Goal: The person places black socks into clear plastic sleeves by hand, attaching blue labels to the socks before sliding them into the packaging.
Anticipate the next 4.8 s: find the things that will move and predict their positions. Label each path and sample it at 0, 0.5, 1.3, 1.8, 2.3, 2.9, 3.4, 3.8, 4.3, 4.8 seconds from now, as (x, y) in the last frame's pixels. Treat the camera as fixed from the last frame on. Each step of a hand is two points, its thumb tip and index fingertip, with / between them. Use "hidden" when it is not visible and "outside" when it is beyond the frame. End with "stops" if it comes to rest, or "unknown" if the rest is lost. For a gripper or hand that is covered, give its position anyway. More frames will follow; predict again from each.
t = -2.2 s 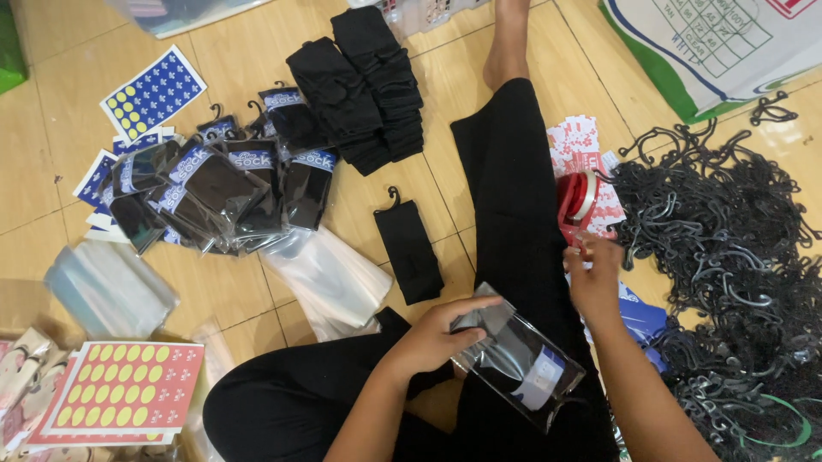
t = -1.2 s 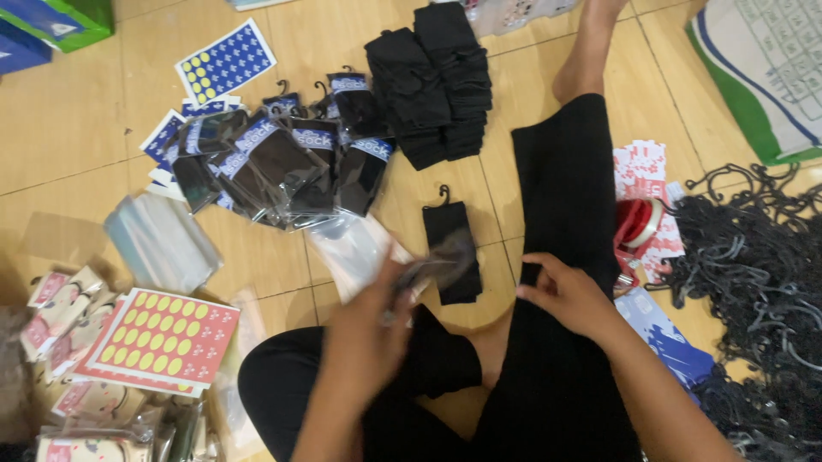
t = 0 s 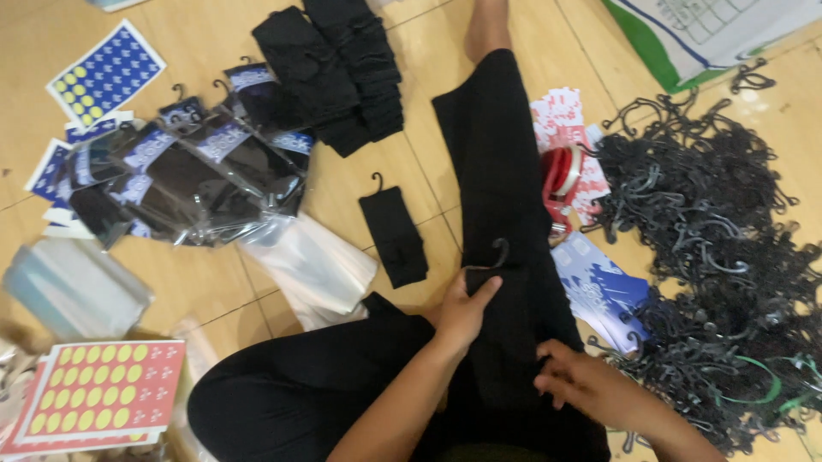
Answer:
black sock pair with hook: (501, 327) (502, 328) (518, 333) (512, 334) (527, 330) (509, 339) (503, 341) (494, 334) (588, 304) (531, 295)
blue paper sock label: hidden (615, 286) (499, 310) (497, 313) (506, 302) (508, 317) (505, 335) (497, 332) (587, 271) (528, 264)
left hand: (494, 283)/(491, 280) (504, 311)/(489, 281) (506, 312)/(491, 292) (501, 309)/(499, 305) (443, 308)/(437, 293) (499, 318)/(502, 308) (505, 354)/(503, 346) (503, 352)/(505, 345) (350, 262)/(332, 246) (294, 278)/(275, 285)
right hand: (542, 379)/(537, 365) (596, 303)/(611, 300) (531, 311)/(536, 281) (521, 320)/(541, 291) (539, 311)/(538, 304) (542, 300)/(534, 286) (564, 246)/(558, 247) (520, 331)/(494, 278) (595, 257)/(578, 257) (539, 261)/(541, 251)

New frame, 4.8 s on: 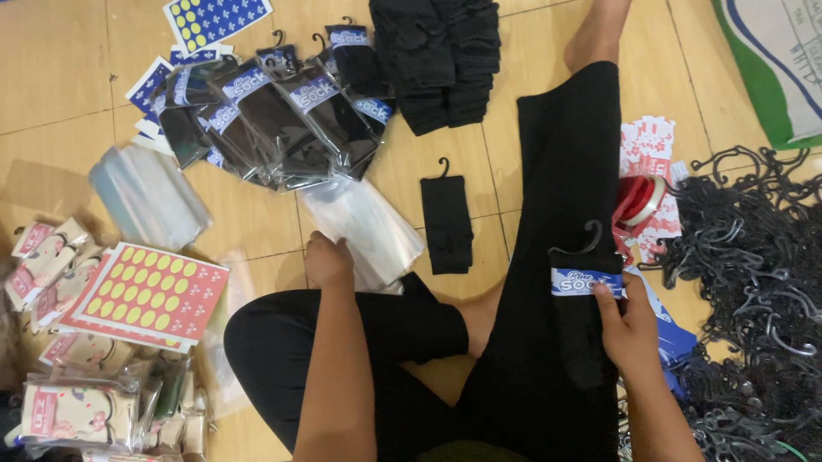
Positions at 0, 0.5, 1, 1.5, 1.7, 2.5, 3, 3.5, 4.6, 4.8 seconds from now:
black sock pair with hook: (586, 314) (571, 370) (563, 374) (558, 363) (571, 358) (522, 331) (528, 332) (532, 334) (534, 350) (535, 355)
blue paper sock label: (586, 284) (558, 347) (547, 357) (545, 334) (564, 327) (516, 300) (503, 284) (490, 291) (522, 315) (521, 319)
clear plastic sleeve: (360, 237) (430, 242) (454, 256) (490, 260) (498, 262) (503, 257) (486, 266) (509, 301) (534, 349) (535, 354)
left hand: (343, 241)/(325, 244) (406, 240)/(395, 236) (432, 240)/(429, 239) (467, 255)/(458, 235) (482, 260)/(472, 238) (514, 297)/(497, 262) (502, 297)/(501, 281) (471, 283)/(498, 281) (541, 320)/(540, 289) (535, 321)/(534, 294)
right hand: (599, 283)/(603, 275) (577, 355)/(577, 303) (570, 368)/(566, 317) (561, 345)/(570, 296) (576, 339)/(592, 296) (528, 338)/(548, 286) (540, 325)/(527, 273) (559, 370)/(562, 337) (535, 306)/(551, 249) (538, 308)/(538, 270)

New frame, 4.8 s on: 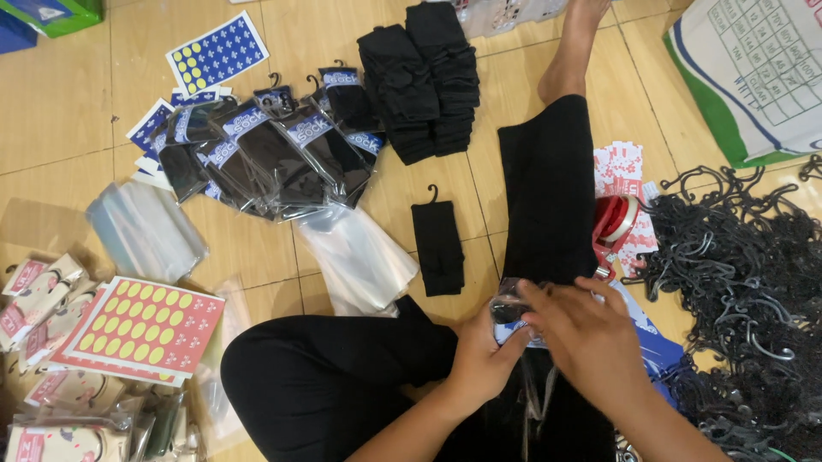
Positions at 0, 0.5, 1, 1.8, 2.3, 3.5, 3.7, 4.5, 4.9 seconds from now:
black sock pair with hook: (529, 366) (574, 297) (542, 361) (555, 375) (547, 355) (314, 150) stops
blue paper sock label: (514, 332) (583, 294) (540, 404) (568, 398) (561, 369) (305, 128) stops
clear plastic sleeve: (529, 366) (574, 297) (540, 348) (555, 375) (547, 355) (314, 151) stops
black sock pair with hook: (438, 248) (438, 248) (438, 248) (438, 248) (438, 248) (442, 256) (455, 276) (561, 358) (562, 361)
blue paper sock label: hidden hidden hidden hidden hidden hidden hidden (659, 351) (677, 317)
left hand: (527, 332)/(524, 306) (516, 346)/(515, 335) (540, 345)/(542, 322) (518, 351)/(548, 339) (502, 337)/(520, 299) (412, 268)/(390, 240) (463, 287)/(454, 265) (566, 345)/(547, 323) (566, 351)/(552, 320)
right hand: (529, 319)/(527, 282) (705, 236)/(689, 231) (584, 336)/(586, 301) (577, 306)/(562, 309) (603, 291)/(598, 294) (444, 238)/(445, 222) (466, 294)/(475, 272) (636, 366)/(662, 368) (682, 348)/(688, 347)

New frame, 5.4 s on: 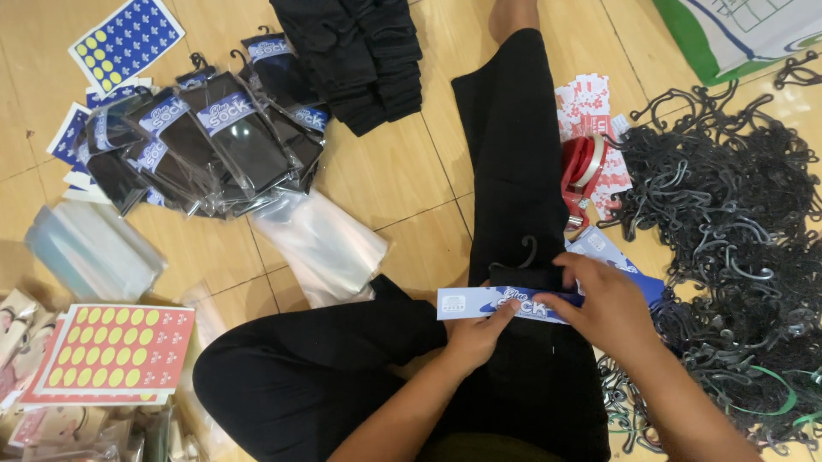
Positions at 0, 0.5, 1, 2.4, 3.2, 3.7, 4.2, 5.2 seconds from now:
black sock pair with hook: (524, 327) (531, 333) (529, 331) (506, 326) (545, 282) (514, 335) (502, 328) (467, 294)
blue paper sock label: (511, 304) (510, 316) (529, 311) (505, 330) (545, 250) (506, 310) (500, 302) (452, 255)
clear plastic sleeve: hidden hidden hidden hidden (320, 253) (365, 271) (439, 259) (457, 250)
left hand: (518, 307)/(499, 285) (507, 311)/(510, 284) (506, 325)/(493, 291) (506, 351)/(505, 346) (302, 262)/(282, 267) (348, 258)/(331, 248) (417, 264)/(401, 229) (465, 288)/(454, 257)
right hand: (547, 299)/(559, 265) (543, 317)/(544, 296) (546, 321)/(548, 299) (547, 331)/(524, 276) (558, 259)/(562, 252) (524, 313)/(517, 262) (515, 311)/(525, 260) (502, 325)/(499, 258)

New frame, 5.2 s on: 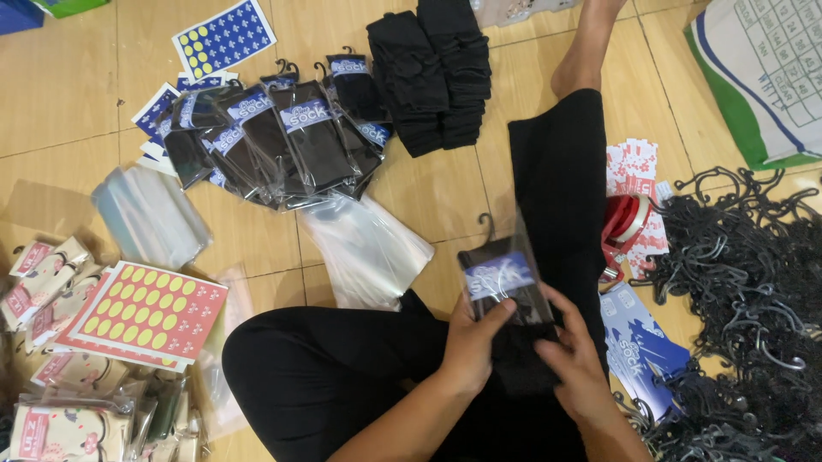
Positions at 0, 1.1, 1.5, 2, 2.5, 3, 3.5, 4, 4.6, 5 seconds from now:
black sock pair with hook: (510, 314) (530, 356) (588, 287) (525, 331) (577, 381) (570, 375) (555, 347) (547, 335) (428, 235) (311, 122)
blue paper sock label: (498, 276) (513, 324) (602, 276) (525, 369) (580, 404) (591, 404) (579, 364) (570, 352) (376, 168) (299, 96)
clear plastic sleeve: (503, 272) (530, 350) (588, 287) (525, 311) (578, 368) (567, 368) (553, 341) (544, 332) (428, 235) (311, 122)
left hand: (508, 309)/(500, 278) (531, 325)/(530, 297) (525, 338)/(518, 328) (517, 301)/(518, 280) (526, 323)/(541, 334) (520, 351)/(549, 318) (514, 327)/(528, 281) (500, 327)/(521, 278) (395, 275)/(377, 212) (362, 185)/(347, 146)
right hand: (538, 353)/(541, 288) (543, 328)/(517, 280) (710, 226)/(689, 220) (553, 407)/(558, 382) (614, 322)/(595, 327) (624, 278)/(627, 266) (615, 285)/(617, 290) (610, 298)/(595, 286) (553, 325)/(566, 280) (554, 309)/(560, 281)

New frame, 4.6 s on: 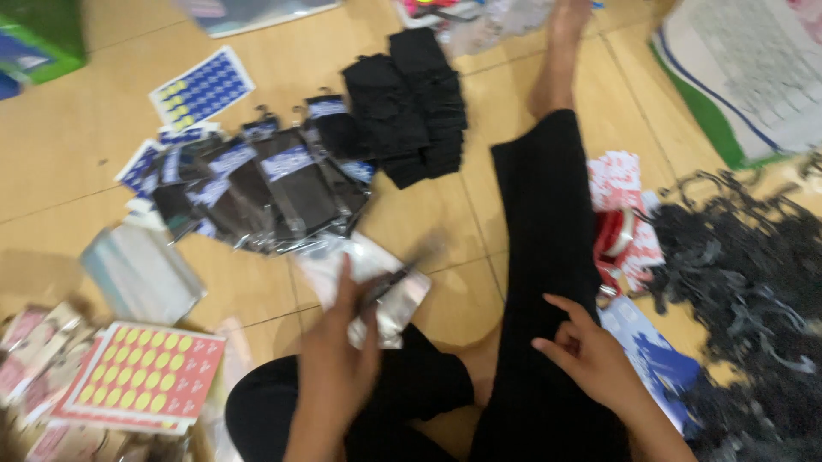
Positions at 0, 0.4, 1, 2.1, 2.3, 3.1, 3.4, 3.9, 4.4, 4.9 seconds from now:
black sock pair with hook: (396, 280) (280, 169) (231, 158) stops
blue paper sock label: (344, 213) (264, 146) (198, 131) stops
clear plastic sleeve: (396, 280) (280, 169) (231, 158) stops
stack of black socks: (387, 115) (387, 115) (387, 115) (433, 220) (460, 250) (465, 268) (459, 271) (464, 258) (468, 257) (483, 277)
bagged black socks with blue label: hidden hidden hidden (328, 243) (328, 243) (328, 243) (328, 243) (333, 183) (378, 172) (396, 191)
left hand: (371, 319)/(345, 259) (338, 222)/(318, 187) (335, 103)/(315, 68) (446, 233)/(442, 207) (479, 271)/(476, 245) (460, 282)/(442, 252) (398, 264)/(393, 225) (361, 201)/(350, 177) (397, 159)/(371, 143) (467, 275)/(432, 245)
right hand: (541, 346)/(548, 298) (542, 327)/(544, 297) (419, 201)/(414, 200) (443, 300)/(433, 305) (442, 355)/(433, 359) (480, 286)/(496, 243) (484, 282)/(491, 231) (456, 290)/(460, 245) (456, 297)/(456, 254) (494, 235)/(498, 222)

